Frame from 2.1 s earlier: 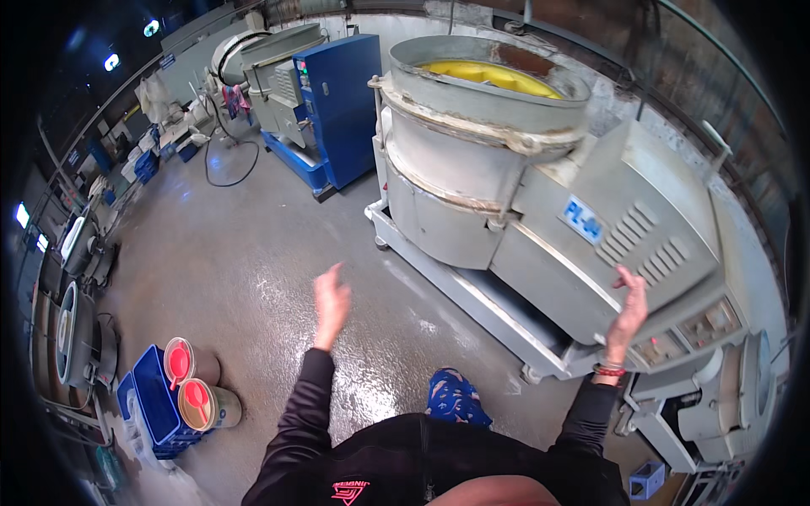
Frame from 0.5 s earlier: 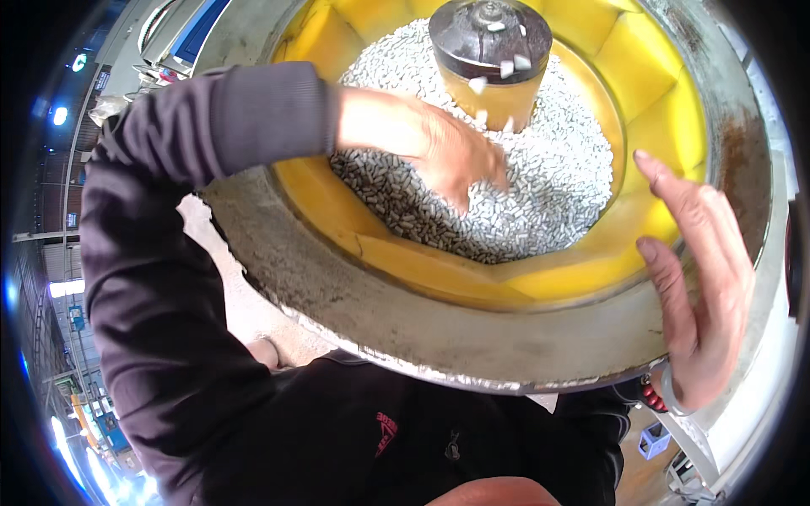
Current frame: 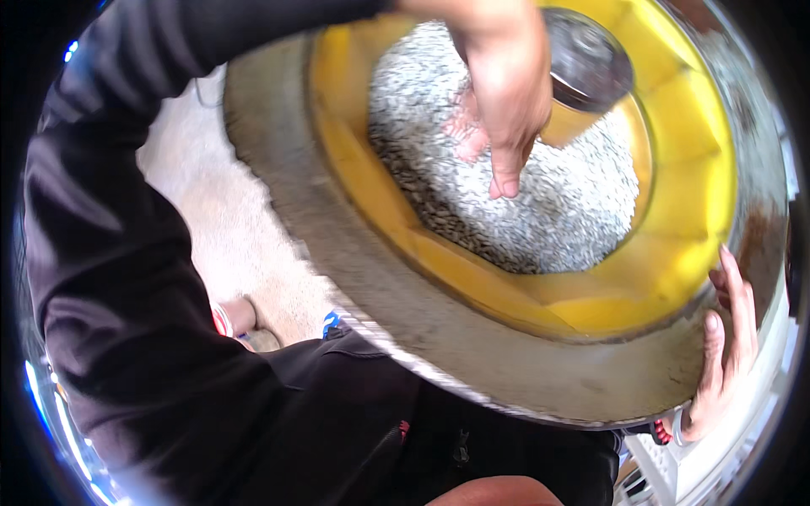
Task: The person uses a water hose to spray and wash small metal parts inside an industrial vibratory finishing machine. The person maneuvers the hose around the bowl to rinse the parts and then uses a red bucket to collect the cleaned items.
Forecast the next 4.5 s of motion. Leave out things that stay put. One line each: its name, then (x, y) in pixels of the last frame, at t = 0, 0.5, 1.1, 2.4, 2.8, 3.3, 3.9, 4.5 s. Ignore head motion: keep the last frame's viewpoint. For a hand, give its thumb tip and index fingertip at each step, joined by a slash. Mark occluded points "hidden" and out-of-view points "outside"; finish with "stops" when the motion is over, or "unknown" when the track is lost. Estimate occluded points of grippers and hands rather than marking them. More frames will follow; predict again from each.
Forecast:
left hand: (554, 81)/(569, 55) (89, 320)/(87, 309) (122, 286)/(118, 304) (148, 237)/(146, 237) (123, 251)/(125, 259) (114, 208)/(115, 209) (114, 226)/(116, 228) (107, 224)/(111, 221)
right hand: (714, 307)/(725, 254) (675, 354)/(710, 348) (153, 81)/(151, 73) (158, 139)/(160, 139) (131, 163)/(134, 161) (140, 146)/(140, 146) (122, 173)/(122, 173) (94, 199)/(92, 202)

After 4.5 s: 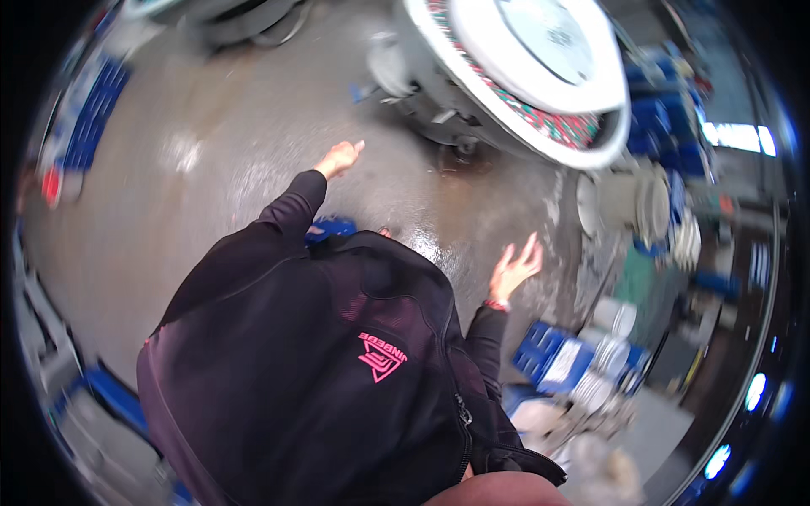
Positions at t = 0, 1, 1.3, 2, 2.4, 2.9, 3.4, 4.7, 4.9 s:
long dark water hose with blue-lever nozzle: (212, 412) (212, 412) (212, 412) (212, 412) (212, 412) (212, 412) (212, 412) (180, 466) (177, 467)
left hand: (364, 143)/(352, 159) (343, 110)/(346, 117) (344, 103)/(344, 114) (307, 186)/(313, 198) (327, 386)/(339, 384) (413, 452)/(437, 455) outside outside outside
right hand: (513, 245)/(534, 235) (524, 97)/(538, 102) (529, 102)/(543, 109) (676, 124)/(691, 121) (470, 89)/(459, 79) (259, 406)/(240, 405) (191, 480)/(181, 479) (212, 473)/(206, 467) (214, 455)/(210, 450)

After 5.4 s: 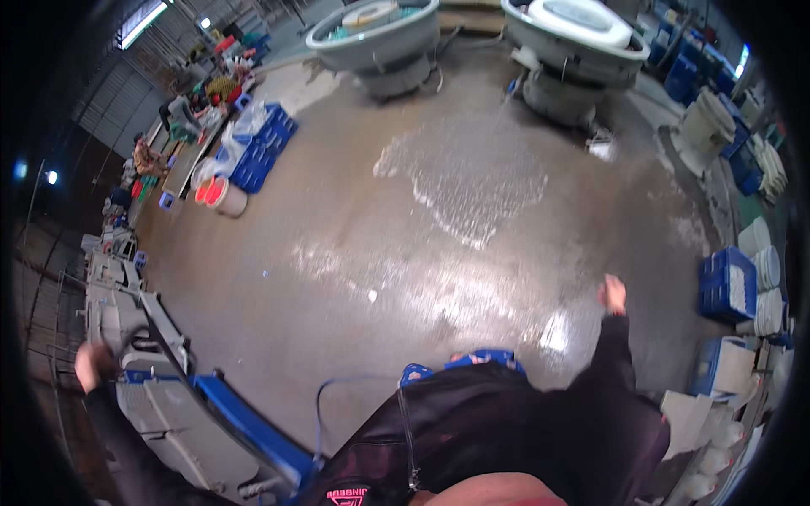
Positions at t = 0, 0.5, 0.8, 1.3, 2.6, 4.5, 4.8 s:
long dark water hose with blue-lever nozzle: (146, 335) (341, 19) (459, 21) (665, 98) (699, 63) (650, 25) (647, 25)
left hand: (111, 363)/(105, 358) outside outside (657, 59)/(656, 58) (691, 41)/(689, 38) unknown
right hand: (606, 276)/(604, 280) (651, 242)/(649, 237) (624, 321)/(618, 327) (709, 262)/(709, 265) (700, 74)/(701, 79) (658, 30)/(659, 34) (652, 28)/(654, 33)

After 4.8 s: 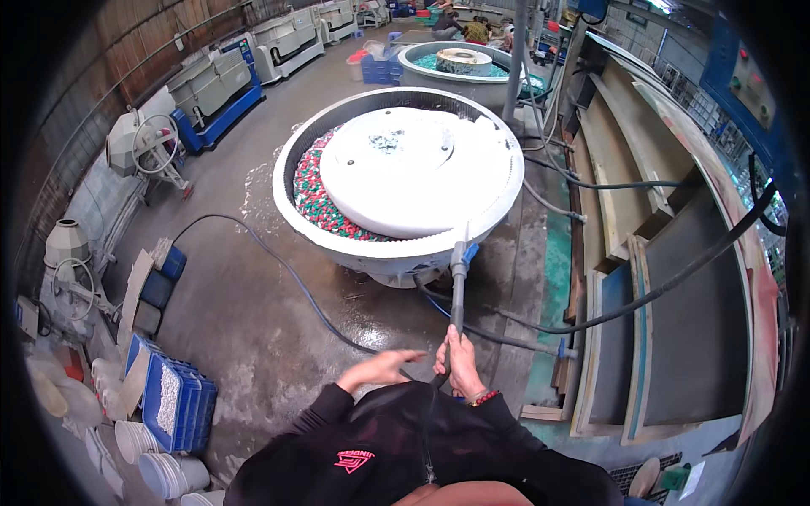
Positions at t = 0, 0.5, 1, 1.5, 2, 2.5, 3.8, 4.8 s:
long dark water hose with blue-lever nozzle: (457, 304) (459, 317) (458, 326) (460, 320) (505, 312) (508, 312) (511, 304) (455, 314)
left hand: (414, 381)/(426, 352) (471, 369)/(461, 378) (481, 374)/(472, 387) (487, 362)/(472, 376) (521, 358)/(504, 362) (522, 355)/(504, 365) (535, 344)/(522, 361) (483, 345)/(476, 363)
right hand: (454, 324)/(447, 338) (499, 242)/(486, 251) (426, 252)/(425, 248) (444, 259)/(441, 256) (502, 246)/(494, 236) (511, 239)/(507, 234) (492, 239)/(488, 239) (424, 248)/(423, 244)

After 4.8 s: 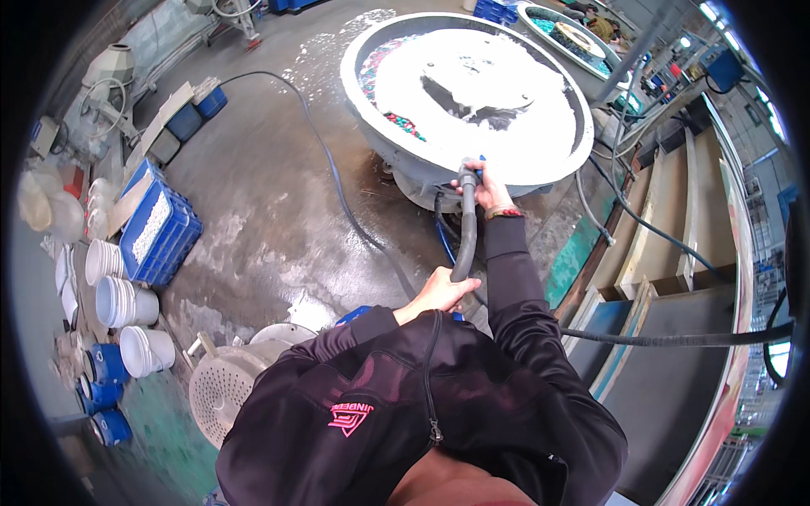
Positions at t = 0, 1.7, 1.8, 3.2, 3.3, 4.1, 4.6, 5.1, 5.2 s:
long dark water hose with blue-lever nozzle: (467, 238) (405, 179) (392, 177) (473, 206) (477, 202) (438, 179) (403, 165) (413, 171) (418, 179)
left hand: (479, 280)/(463, 294) (413, 222)/(404, 236) (407, 220)/(397, 233) (469, 249)/(451, 260) (473, 247)/(454, 259) (457, 227)/(442, 240) (420, 210)/(408, 223) (422, 218)/(407, 229) (424, 220)/(407, 231)
right hand: (469, 163)/(468, 161) (398, 118)/(397, 120) (392, 111)/(391, 113) (502, 148)/(501, 147) (503, 138)/(501, 137) (434, 110)/(431, 112) (397, 95)/(399, 93) (423, 106)/(424, 107) (434, 121)/(434, 121)

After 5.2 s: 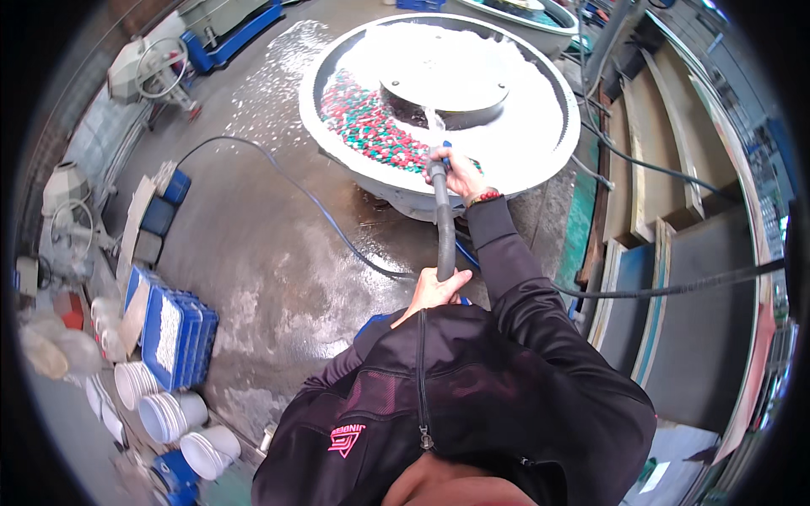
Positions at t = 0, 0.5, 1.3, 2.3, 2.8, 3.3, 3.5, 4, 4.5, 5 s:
long dark water hose with blue-lever nozzle: (445, 228) (513, 239) (472, 229) (458, 217) (441, 238) (484, 241) (494, 222) (483, 226) (503, 235) (516, 238)
left hand: (470, 274)/(457, 291) (522, 287)/(507, 300) (503, 274)/(490, 289) (467, 264)/(458, 268) (446, 279)/(439, 295) (485, 280)/(473, 281) (500, 268)/(487, 267) (495, 262)/(484, 276) (509, 273)/(497, 300) (524, 287)/(509, 296)
right hand: (435, 155)/(435, 154) (519, 168)/(515, 168) (447, 153)/(442, 154) (441, 152)/(439, 156) (424, 182)/(419, 171) (477, 169)/(473, 164) (479, 153)/(474, 158) (466, 165)/(462, 170) (502, 169)/(497, 166) (524, 158)/(519, 156)

